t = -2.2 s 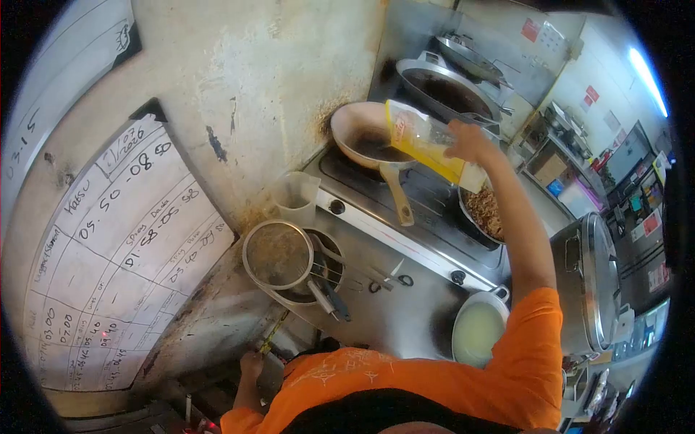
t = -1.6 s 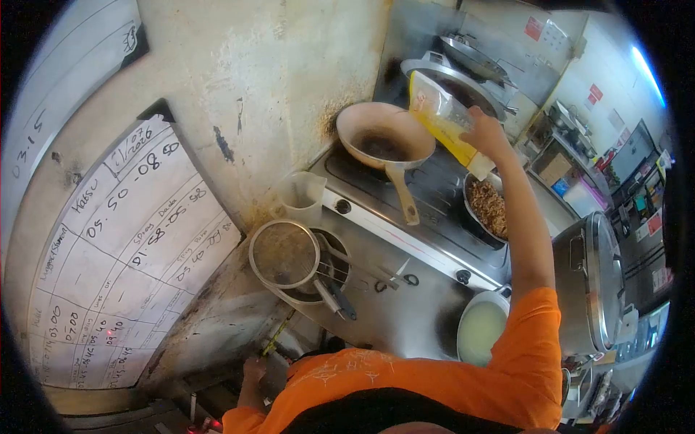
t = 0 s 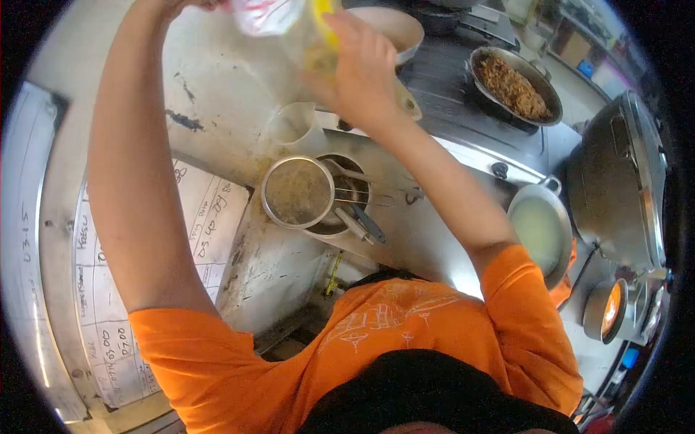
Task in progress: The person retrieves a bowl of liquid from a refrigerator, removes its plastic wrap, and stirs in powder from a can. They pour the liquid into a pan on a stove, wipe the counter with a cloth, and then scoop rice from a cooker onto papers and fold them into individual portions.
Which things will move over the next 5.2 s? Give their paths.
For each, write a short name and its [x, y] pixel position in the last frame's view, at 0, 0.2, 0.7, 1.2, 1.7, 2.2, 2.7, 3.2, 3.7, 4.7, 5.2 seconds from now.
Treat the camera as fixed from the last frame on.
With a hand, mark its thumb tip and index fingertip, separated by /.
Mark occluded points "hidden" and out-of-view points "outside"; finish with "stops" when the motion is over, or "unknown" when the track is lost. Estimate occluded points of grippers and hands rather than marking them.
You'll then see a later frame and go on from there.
yellow and clear cooking oil pouch: [291, 27] [267, 54] [274, 88] [292, 117] stops
gray-handled stirring utensil: [363, 218] [363, 218] [363, 218] [365, 222] [411, 227] [641, 332] [622, 317] [620, 319] [616, 322] stops
left hand: outside [238, 12]/[222, 20] [247, 63]/[236, 68] [272, 112]/[264, 103] [291, 174]/[286, 163] [569, 261]/[567, 252] [600, 333]/[606, 318] [598, 329]/[602, 312] stops
right hand: [313, 74]/[339, 25] [365, 104]/[381, 53] [418, 206]/[418, 187] [369, 236]/[366, 222] [431, 251]/[431, 234] unknown

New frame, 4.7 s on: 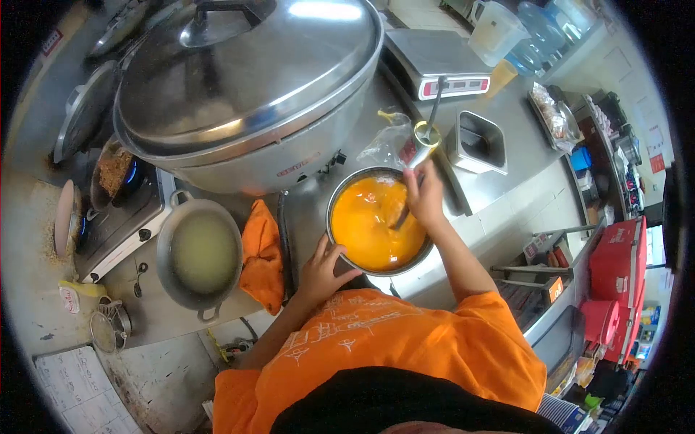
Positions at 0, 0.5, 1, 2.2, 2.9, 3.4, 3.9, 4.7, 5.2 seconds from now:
gray-handled stirring utensil: [404, 214] [411, 215] [404, 214] [418, 221] [407, 213] [408, 201] [427, 209] [439, 214] [409, 211]
right hand: [421, 162]/[429, 161] [423, 168]/[430, 171] [411, 179]/[424, 176] [439, 166]/[444, 166] [425, 173]/[431, 173] [432, 167]/[437, 166] [442, 170]/[451, 171] [457, 175]/[462, 179] [419, 165]/[427, 165]

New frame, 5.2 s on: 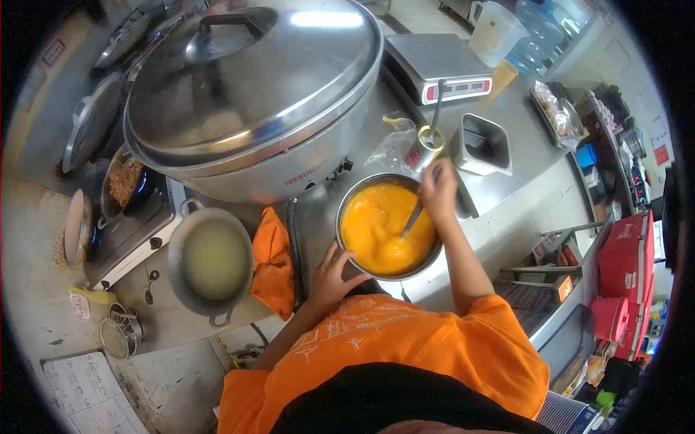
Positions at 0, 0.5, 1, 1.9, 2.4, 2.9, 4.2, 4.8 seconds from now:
gray-handled stirring utensil: [415, 215] [419, 221] [427, 222] [427, 227] [422, 221] [421, 214] [445, 214] [434, 234]
left hand: [368, 277]/[352, 257] [368, 277]/[352, 258] [368, 277]/[351, 257] [367, 275]/[352, 257] [368, 277]/[352, 258] [368, 277]/[352, 260] [369, 278]/[354, 259] [350, 245]/[334, 223]
right hand: [424, 169]/[432, 169] [431, 176]/[439, 172] [444, 178]/[450, 181] [445, 172]/[449, 174] [439, 177]/[444, 179] [438, 173]/[445, 175] [473, 178]/[473, 185] [442, 221]/[453, 208]

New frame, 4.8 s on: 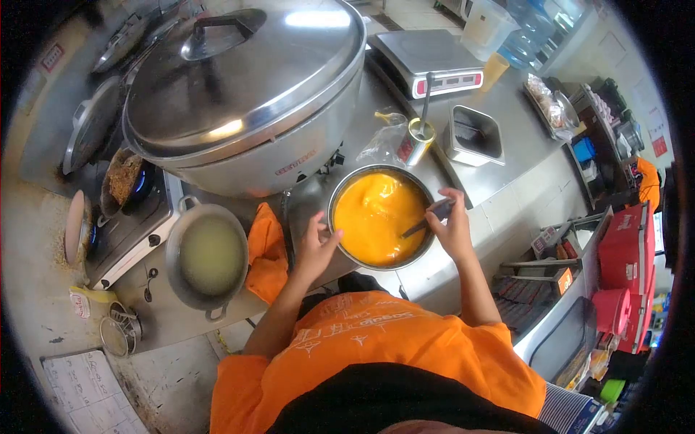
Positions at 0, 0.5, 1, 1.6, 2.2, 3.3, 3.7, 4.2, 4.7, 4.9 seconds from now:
gray-handled stirring utensil: [425, 222] [421, 222] [380, 260] [132, 301] [62, 202] [58, 171] [54, 164] [47, 172] [44, 180] [44, 183]
metal mixing pot: [381, 217] [376, 222] [309, 284] [120, 340] [59, 251] [62, 218] [60, 210] [56, 208] [58, 199] [57, 200]
left hand: [342, 235]/[325, 214] [337, 242]/[340, 234] [263, 323]/[269, 310] [118, 376]/[123, 372] [52, 283]/[57, 284] [56, 241]/[57, 242] [57, 234]/[59, 238] [59, 232]/[62, 229] [57, 241]/[65, 231] [62, 256]/[67, 243]
right hand: [432, 209]/[443, 196] [427, 209]/[430, 208] [377, 249]/[382, 235] [121, 294]/[121, 284] [54, 200]/[60, 194] [52, 175]/[59, 163] [54, 172]/[56, 159] [45, 180]/[49, 164] [45, 186]/[46, 174] [44, 188]/[44, 177]

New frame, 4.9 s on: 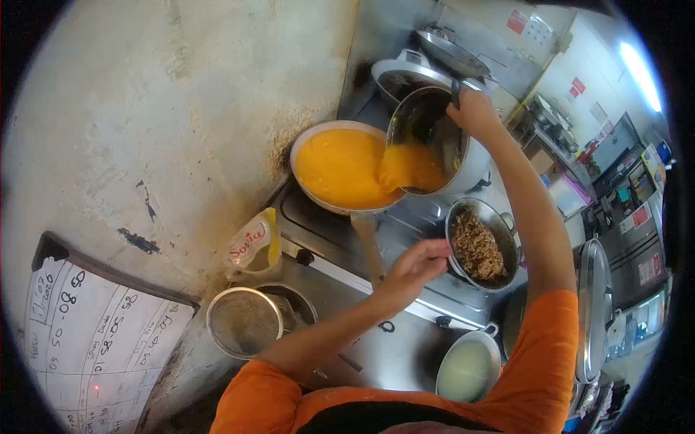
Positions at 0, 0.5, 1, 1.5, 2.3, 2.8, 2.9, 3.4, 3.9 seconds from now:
gray-handled stirring utensil: [455, 102] [439, 103] [428, 105] [437, 94] [481, 160] [541, 248] [562, 306] outside outside
metal mixing pot: [433, 141] [423, 141] [415, 137] [417, 128] [456, 142] [540, 290] [555, 354] outside [526, 428]
left hand: [441, 259]/[443, 242] [369, 305]/[373, 290] [336, 316]/[338, 307] [325, 332]/[328, 324] [308, 262]/[303, 260] [318, 295]/[310, 284] [320, 324]/[315, 313] [340, 412]/[341, 406] [417, 419]/[414, 414]
right hand: [450, 106]/[462, 100] [440, 107]/[450, 94] [431, 105]/[441, 94] [439, 95]/[452, 84] [506, 159]/[499, 170] [585, 270]/[578, 265] [598, 326]/[593, 317] outside outside

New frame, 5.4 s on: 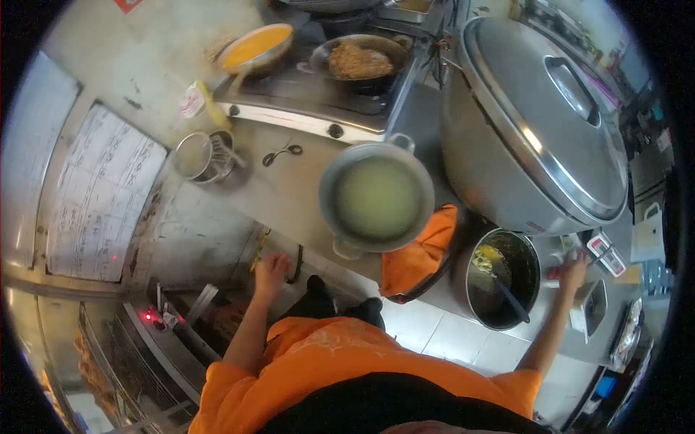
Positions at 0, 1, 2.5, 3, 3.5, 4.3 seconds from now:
metal mixing pot: [498, 278] [504, 272] [257, 203] [276, 191] [291, 191] [291, 191]
clear plastic wrap: [563, 248] [494, 313] [282, 203] [282, 203] hidden hidden
orange cloth: [419, 255] [419, 255] [422, 254] [476, 329] [496, 268] [481, 353]
left hand: [284, 257]/[286, 259] [468, 301]/[460, 299] [217, 221]/[223, 216] [234, 205]/[242, 204] [258, 267]/[259, 263] [483, 341]/[501, 329]
right hand: [570, 254]/[576, 248] [507, 337]/[508, 333] [404, 273]/[418, 261] [498, 342]/[503, 342] [493, 271]/[511, 259] [486, 351]/[491, 341]

